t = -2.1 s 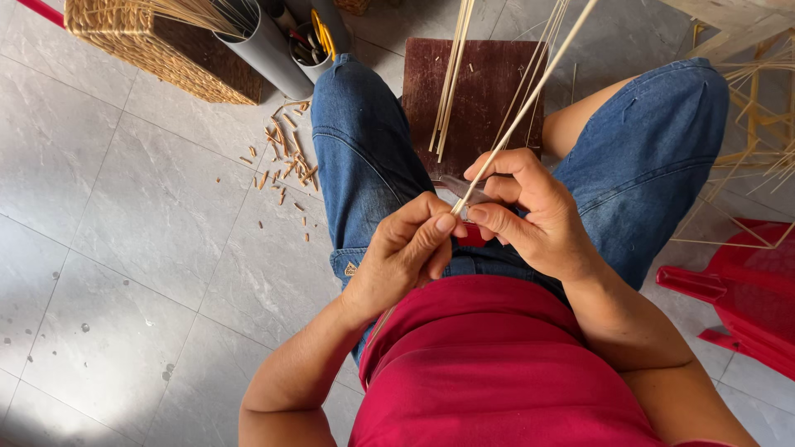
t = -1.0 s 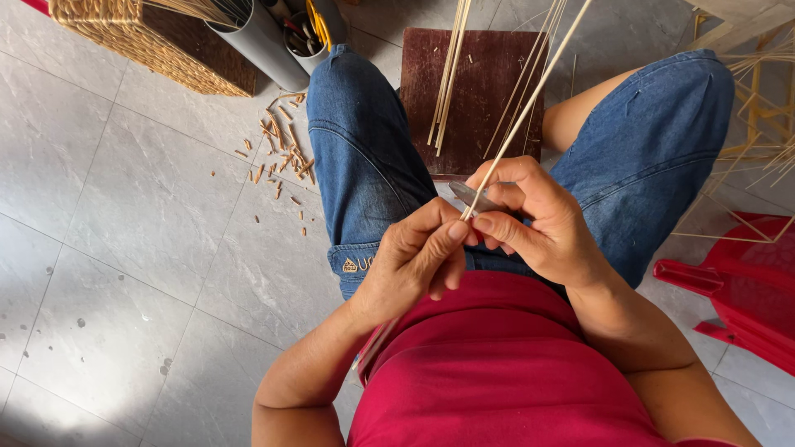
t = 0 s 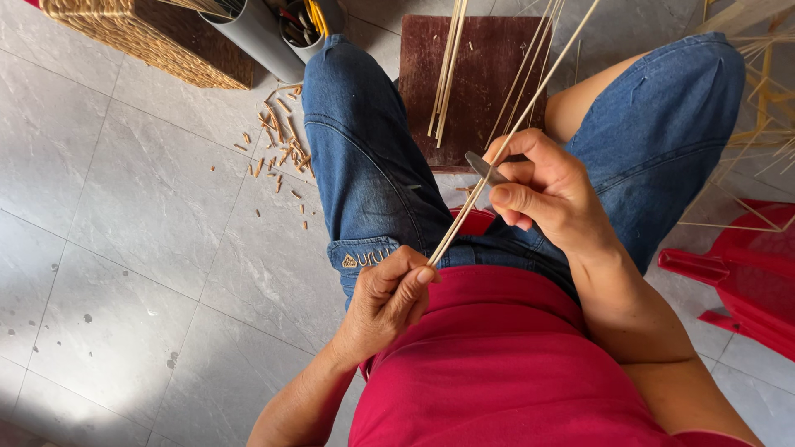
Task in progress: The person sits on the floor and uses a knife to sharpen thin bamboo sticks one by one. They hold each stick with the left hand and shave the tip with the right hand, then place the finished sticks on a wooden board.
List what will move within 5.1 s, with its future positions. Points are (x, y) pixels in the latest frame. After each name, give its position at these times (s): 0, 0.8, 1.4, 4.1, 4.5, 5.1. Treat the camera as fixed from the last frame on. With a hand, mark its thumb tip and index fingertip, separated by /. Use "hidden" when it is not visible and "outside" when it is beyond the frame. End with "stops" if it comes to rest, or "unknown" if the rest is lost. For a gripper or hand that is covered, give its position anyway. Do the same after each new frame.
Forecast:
small knife with black handle: (491, 173) (484, 209) (595, 170) (720, 58) (688, 23) (571, 30)
long thin bamboo stick: (514, 130) (535, 129) (499, 123) (587, 135) (535, 127) outside
left hand: (426, 273)/(431, 286) (460, 230)/(470, 243) (428, 242)/(438, 253) (542, 40)/(615, 3) (552, 116)/(590, 94) (481, 4)/outside
right hand: (494, 188)/(491, 165) (491, 227)/(493, 198) (595, 154)/(579, 128) outside/(781, 8) outside outside

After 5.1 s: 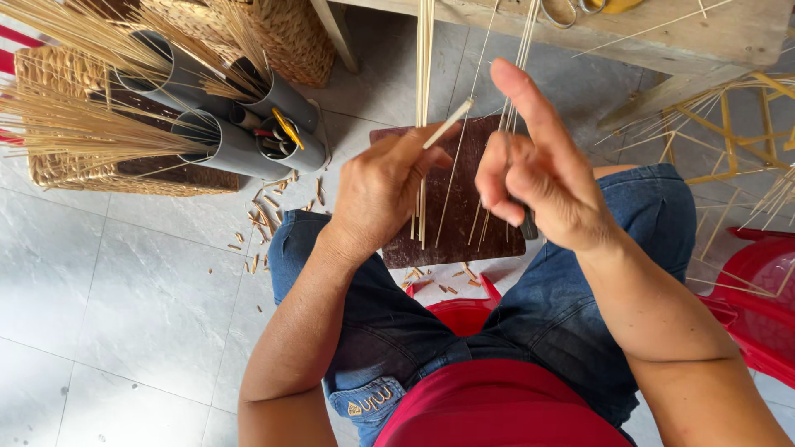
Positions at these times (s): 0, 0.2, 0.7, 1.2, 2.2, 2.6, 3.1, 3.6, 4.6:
small knife with black handle: (524, 205) (502, 187) (502, 206) (497, 215) (495, 216) (492, 215) (480, 211) (470, 204) (545, 122)
long thin bamboo stick: (441, 130) (458, 153) (442, 145) (460, 157) (460, 158) (460, 151) (453, 152) (449, 153) (499, 141)
left hand: (438, 152)/(448, 119) (453, 171)/(456, 138) (447, 155)/(446, 129) (460, 167)/(460, 142) (460, 169)/(460, 142) (449, 170)/(458, 139) (453, 157)/(446, 143) (438, 149)/(433, 141) (431, 246)/(426, 260)
right hand: (525, 170)/(500, 85) (502, 185)/(480, 114) (516, 178)/(479, 122) (507, 187)/(478, 139) (499, 188)/(475, 148) (494, 184)/(476, 152) (479, 178)/(459, 138) (470, 181)/(456, 153) (526, 120)/(575, 59)

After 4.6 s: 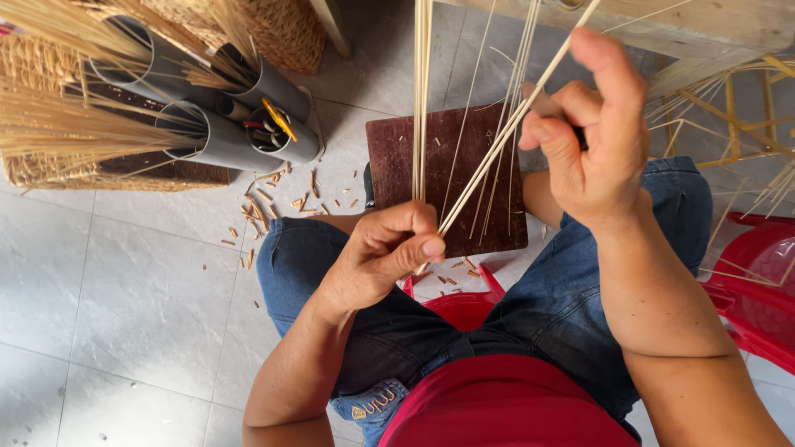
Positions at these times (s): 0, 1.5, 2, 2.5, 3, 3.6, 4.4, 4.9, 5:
small knife with black handle: (556, 114) hidden (775, 102) (520, 163) (512, 166) (496, 172) (487, 192) (547, 136) (560, 130)
long thin bamboo stick: (507, 134) (586, 154) (512, 131) (463, 108) (426, 114) (449, 117) (459, 126) (462, 129) (465, 130)
thin split bamboo strip: hidden hidden hidden hidden (488, 116) (462, 130) (448, 103) (501, 127) (519, 122)
left hand: (436, 246)/(431, 260) (395, 293)/(378, 299) (384, 270)/(378, 280) (411, 247)/(412, 247) (412, 220)/(419, 219) (434, 211)/(438, 204) (445, 214)/(450, 208) (445, 234)/(443, 236) (445, 239)/(442, 240)
right hand: (535, 111)/(590, 46) outside/(792, 19) outside (488, 127)/(479, 136) (488, 118)/(478, 127) (461, 154)/(450, 142) (451, 152)/(449, 156) (532, 90)/(520, 74) (538, 86)/(534, 74)

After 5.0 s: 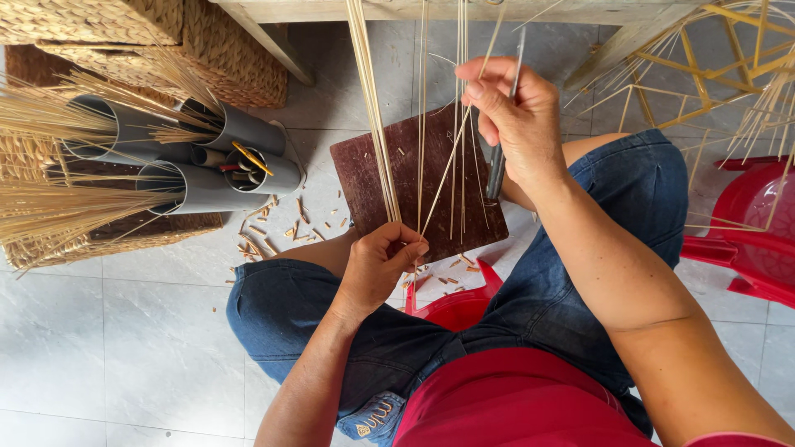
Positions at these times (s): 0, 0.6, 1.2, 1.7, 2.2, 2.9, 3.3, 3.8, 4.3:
small knife with black handle: (506, 122) (594, 94) (438, 166) (555, 91) (549, 68) (550, 74) (488, 126) (583, 68) (577, 71)
long thin bamboo stick: (422, 137) (417, 128) (425, 114) (329, 108) (309, 82) (344, 89) (423, 120) (493, 75) (381, 102)
thin split bamboo strip: (465, 122) (512, 120) (424, 145) (523, 42) (510, 20) (491, 12) stops
left hand: (424, 244)/(422, 246) (410, 246)/(405, 246) (405, 222)/(400, 215) (356, 197)/(343, 176) (331, 134)/(324, 113) (354, 135)/(351, 122) (418, 179)/(420, 171) (355, 206)/(355, 205) (361, 190)/(357, 183)
right hand: (474, 84)/(469, 73) outside/(617, 23) (415, 164)/(416, 170) (560, 12)/(550, 20) outside/(541, 2) outside (442, 100)/(430, 93) outside outside

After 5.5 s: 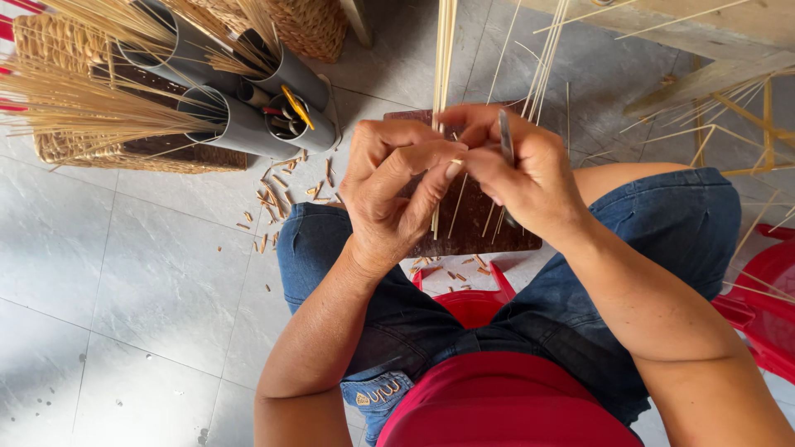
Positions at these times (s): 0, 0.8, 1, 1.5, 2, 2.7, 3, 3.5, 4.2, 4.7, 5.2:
small knife with black handle: (507, 161) (490, 219) (491, 219) (488, 219) (489, 218) (491, 212) (498, 200) (463, 169) (486, 109) (482, 164) (545, 97)
long thin bamboo stick: (455, 163) (448, 162) (449, 162) (448, 163) (450, 162) (450, 153) (451, 147) (428, 131) (473, 133) (463, 152) (497, 180)
left hand: (460, 160)/(452, 147) (450, 166)/(447, 150) (452, 164)/(449, 152) (449, 163)/(449, 148) (453, 166)/(451, 145) (457, 162)/(452, 146) (456, 155)/(448, 137) (440, 171)/(420, 149) (476, 292)/(469, 261) (441, 180)/(449, 199) (462, 244)/(477, 254)
right hand: (472, 158)/(446, 128) (486, 187)/(460, 158) (487, 189)/(462, 156) (487, 187)/(461, 158) (484, 185)/(466, 161) (482, 176)/(469, 158) (488, 159)/(474, 138) (474, 174)/(468, 152) (483, 119)/(497, 91) (463, 176)/(493, 137) (533, 100)/(545, 76)

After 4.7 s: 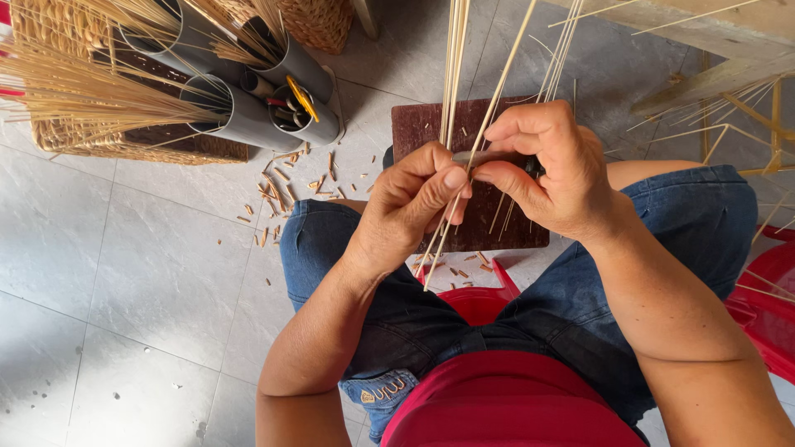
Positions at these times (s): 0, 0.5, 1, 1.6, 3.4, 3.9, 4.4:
small knife with black handle: (497, 159) (563, 92) (539, 115) (514, 141) hidden hidden hidden
long thin bamboo stick: (478, 147) (512, 176) (506, 184) (475, 164) hidden hidden hidden
left hand: (455, 175)/(462, 194) (476, 241)/(490, 251) (484, 214)/(500, 242) (474, 179)/(499, 187) (624, 154)/(634, 142) (562, 194)/(556, 185) (477, 156)/(479, 142)
right hand: (476, 171)/(509, 131) (551, 95)/(563, 70) (547, 91)/(550, 77) (481, 154)/(482, 151) unknown

